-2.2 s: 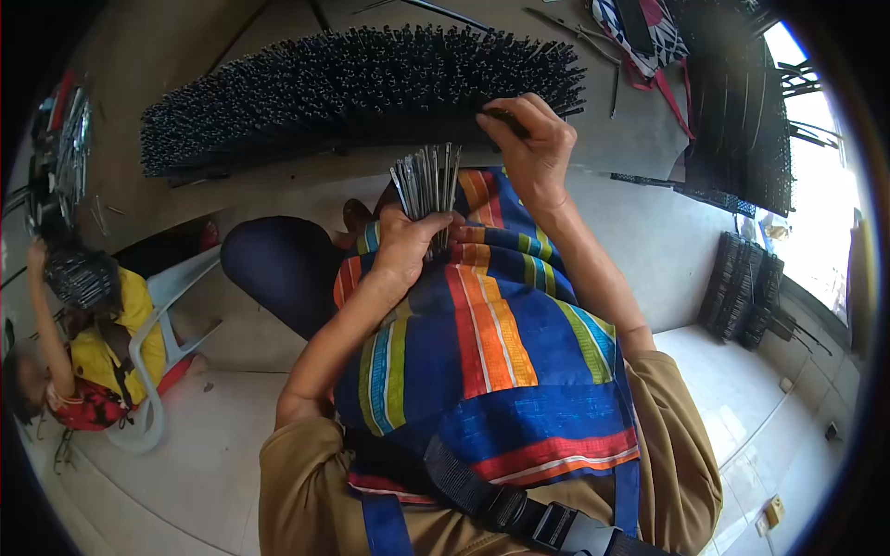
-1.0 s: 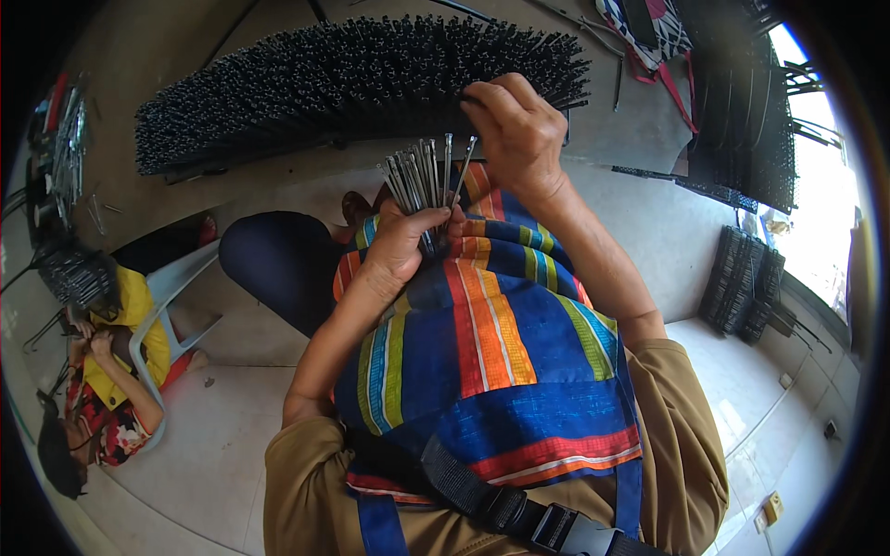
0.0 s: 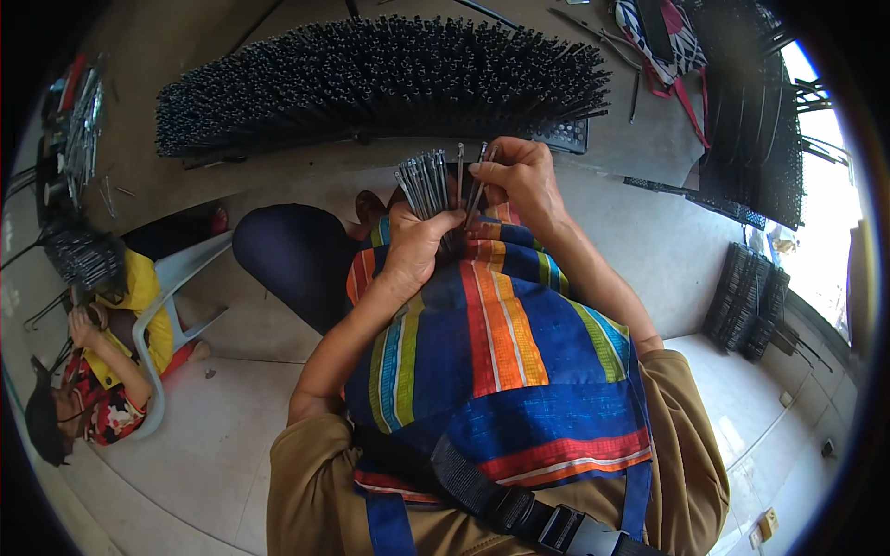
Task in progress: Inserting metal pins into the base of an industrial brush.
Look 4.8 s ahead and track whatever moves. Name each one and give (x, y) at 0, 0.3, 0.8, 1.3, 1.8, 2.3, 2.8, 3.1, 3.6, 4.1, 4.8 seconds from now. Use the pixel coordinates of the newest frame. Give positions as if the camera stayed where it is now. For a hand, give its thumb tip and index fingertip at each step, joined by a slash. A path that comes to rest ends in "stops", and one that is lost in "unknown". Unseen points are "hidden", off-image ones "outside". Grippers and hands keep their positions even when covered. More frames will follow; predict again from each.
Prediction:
bundle of metal pins: (428, 192) (411, 207) (394, 199) (393, 200) (385, 202) (400, 195) (398, 196) (396, 199) (407, 198) (420, 203) (411, 205)
metal pin: (476, 186) (463, 132) (436, 117) hidden hidden hidden hidden hidden hidden hidden hidden
metal pin: hidden hidden hidden (421, 173) (420, 176) (460, 96) hidden hidden hidden hidden hidden
metal pin: hidden hidden hidden hidden hidden hidden hidden (430, 174) (440, 178) (472, 98) hidden
left hand: (458, 211)/(461, 198) (434, 231)/(439, 212) (421, 221)/(425, 207) (418, 218)/(425, 207) (417, 217)/(419, 202) (425, 208)/(426, 187) (429, 208)/(429, 201) (431, 210)/(428, 201) (440, 211)/(441, 194) (448, 226)/(452, 211) (436, 218)/(445, 202)
right hand: (473, 168)/(484, 174) (468, 127)/(477, 125) (423, 124)/(426, 112) (399, 104)/(400, 89) (410, 142)/(425, 127) (447, 96)/(448, 88) (431, 103)/(434, 90) (424, 97)/(420, 86) (435, 161)/(440, 158) (464, 108)/(469, 96) (444, 118)/(440, 102)

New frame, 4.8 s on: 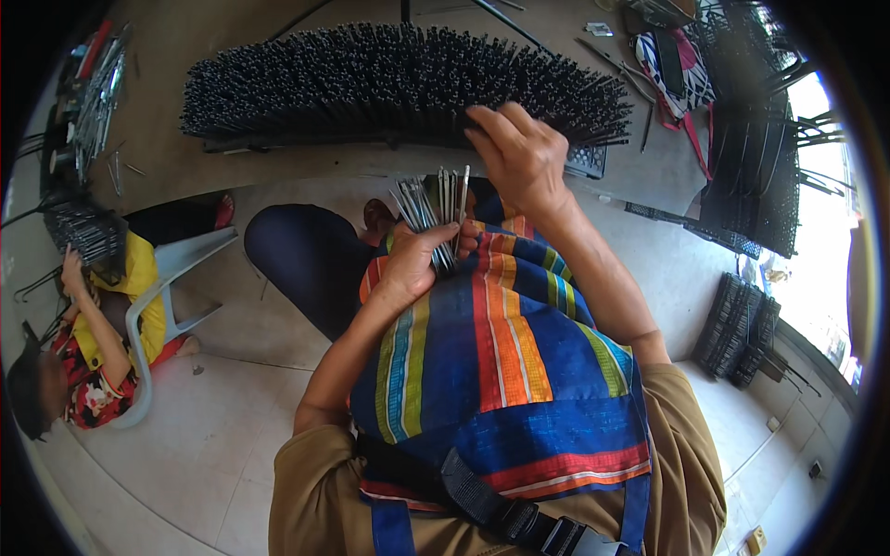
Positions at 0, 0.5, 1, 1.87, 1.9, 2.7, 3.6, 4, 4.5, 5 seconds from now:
bundle of metal pins: (431, 214) (440, 214) (431, 192) (445, 209) (446, 209) (443, 218) (445, 214) (447, 209) (446, 209) (440, 203)
metal pin: (463, 202) (474, 207) (466, 180) (486, 220) (487, 223) (539, 142) hidden hidden hidden hidden
metal pin: hidden hidden hidden hidden hidden hidden hidden (490, 202) (488, 189) (525, 191)
left hand: (455, 228)/(464, 214) (471, 229)/(476, 214) (454, 203)/(460, 191) (475, 226)/(476, 214) (474, 227)/(476, 214) (463, 241)/(468, 226) (469, 225)/(472, 217) (481, 229)/(482, 210) (479, 220)/(482, 210) (464, 211)/(472, 208)
right hand: (477, 132)/(476, 116) (475, 190)/(482, 193) (484, 253)/(467, 241) (486, 188)/(490, 196) (486, 189)/(489, 196) (531, 144)/(534, 135) (496, 124)/(495, 110) (492, 171)/(502, 166) (486, 186)/(490, 189) (527, 194)/(527, 192)

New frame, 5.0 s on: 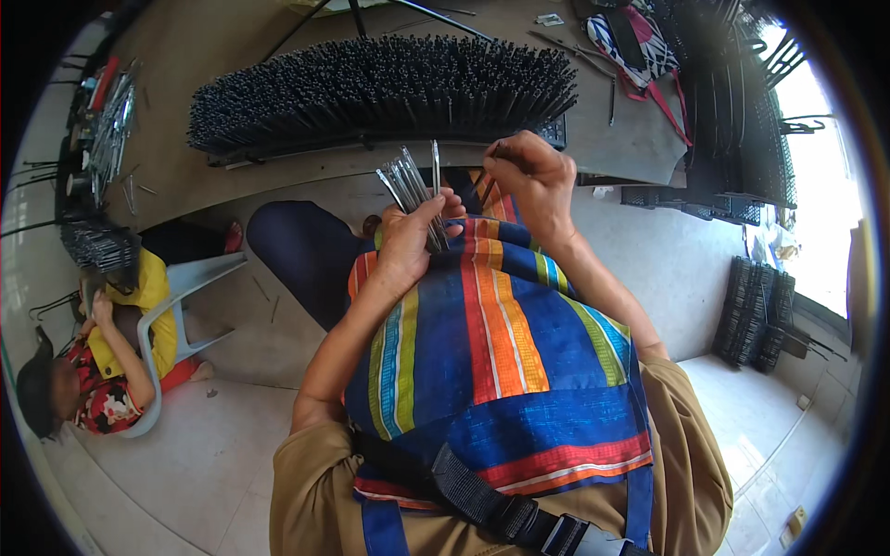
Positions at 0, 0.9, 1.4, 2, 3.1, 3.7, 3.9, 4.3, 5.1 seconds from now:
bundle of metal pins: (416, 192) (442, 197) (450, 183) (451, 184) (430, 190) (437, 195) (440, 197) (444, 200) (438, 191)
metal pin: (485, 163) (493, 217) (526, 117) hidden hidden hidden hidden hidden hidden
metal pin: hidden hidden hidden hidden (459, 170) (474, 186) (487, 177) (508, 123) hidden
left hand: (438, 196)/(447, 194) (468, 211)/(474, 204) (474, 195)/(480, 188) (480, 194)/(478, 186) (453, 190)/(456, 190) (467, 210)/(469, 196) (464, 210)/(467, 199) (462, 215)/(469, 200) (461, 202)/(466, 192)
right hand: (487, 166)/(488, 164) (493, 173)/(489, 173) (541, 115)/(542, 109) (513, 115)/(515, 103) (501, 170)/(496, 157) (472, 175)/(473, 175) (490, 158)/(491, 159) (498, 127)/(501, 118) (478, 118)/(474, 103)

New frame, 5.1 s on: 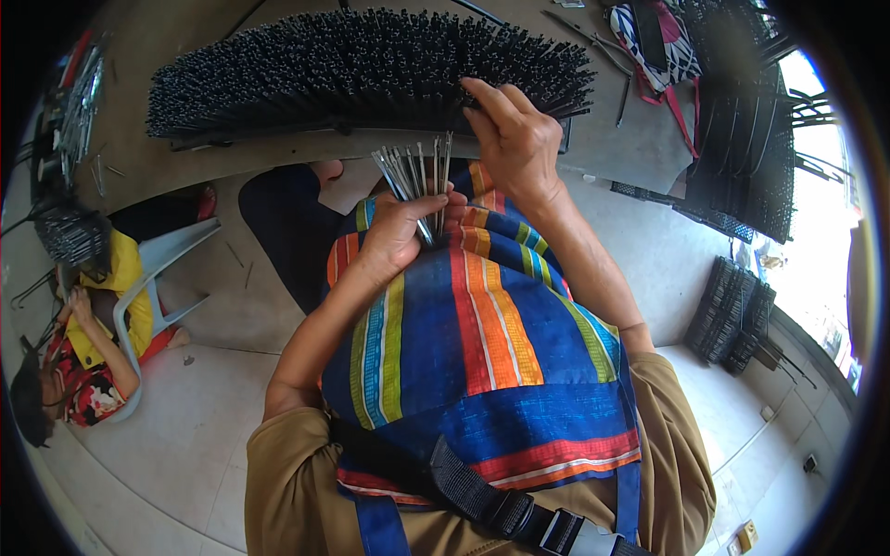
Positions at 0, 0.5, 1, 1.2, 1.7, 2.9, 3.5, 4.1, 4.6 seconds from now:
bundle of metal pins: (419, 183) (424, 182) (429, 188) (428, 189) (429, 188) (462, 173) (477, 167) (488, 176) (481, 160)
metal pin: (446, 167) (461, 187) (525, 100) (518, 100) (499, 109) hidden hidden hidden hidden
left hand: (444, 198)/(449, 186) (450, 193)/(456, 188) (449, 202)/(458, 187) (450, 206)/(459, 190) (449, 203)/(457, 187) (487, 186)/(494, 181) (502, 181)/(506, 175) (505, 193)/(509, 184) (502, 178)/(506, 171)
right hand: (472, 111)/(469, 93) (463, 168)/(471, 171) (522, 107)/(526, 102) (514, 107)/(519, 101) (490, 112)/(496, 98) (576, 117)/(581, 115) (563, 134)/(572, 125) (556, 120)/(560, 110) (544, 147)/(552, 130)

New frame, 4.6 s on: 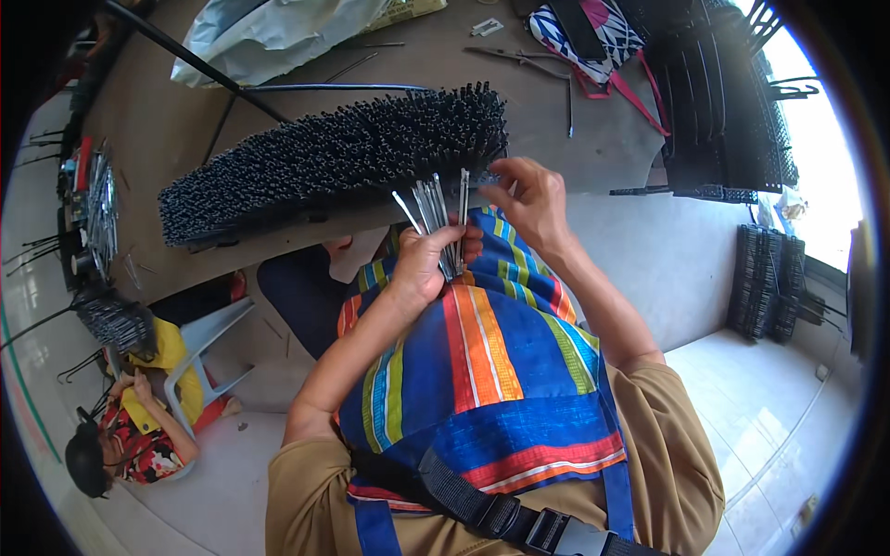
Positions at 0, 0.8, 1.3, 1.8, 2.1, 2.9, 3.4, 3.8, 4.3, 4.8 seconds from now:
metal pin: (463, 202) (520, 176) (517, 153) hidden hidden hidden hidden hidden hidden hidden
metal pin: hidden hidden hidden hidden (471, 207) (500, 176) (476, 175) hidden hidden hidden
right hand: (488, 188)/(492, 168) (531, 166)/(535, 165) (519, 155)/(524, 149) (503, 157)/(509, 149) (505, 151)/(503, 139) (502, 167)/(504, 166) (469, 180)/(471, 170) (467, 183)/(469, 172) (447, 159)/(447, 147) (462, 186)/(466, 179)

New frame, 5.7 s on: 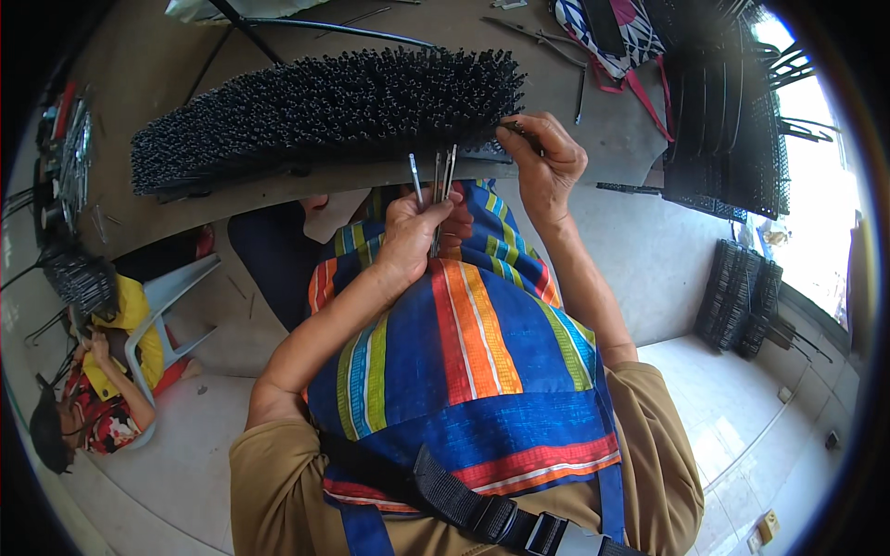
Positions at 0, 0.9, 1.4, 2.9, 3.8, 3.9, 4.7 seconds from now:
bundle of metal pins: (437, 188) (442, 173) (455, 176) (445, 194) (430, 198) stops
metal pin: (512, 129) (514, 174) (476, 198) hidden hidden hidden hidden
metal pin: hidden hidden hidden (460, 193) (500, 128) (498, 128) hidden
left hand: (449, 198)/(460, 199) (446, 190)/(456, 191) (457, 207)/(466, 205) (454, 209)/(463, 203) (438, 211)/(446, 203) stops
right hand: (501, 132)/(508, 126) (536, 164)/(539, 165) (479, 181)/(479, 182) (525, 125)/(532, 96) (504, 125)/(524, 109) (502, 122)/(523, 105) (476, 127)/(483, 118)

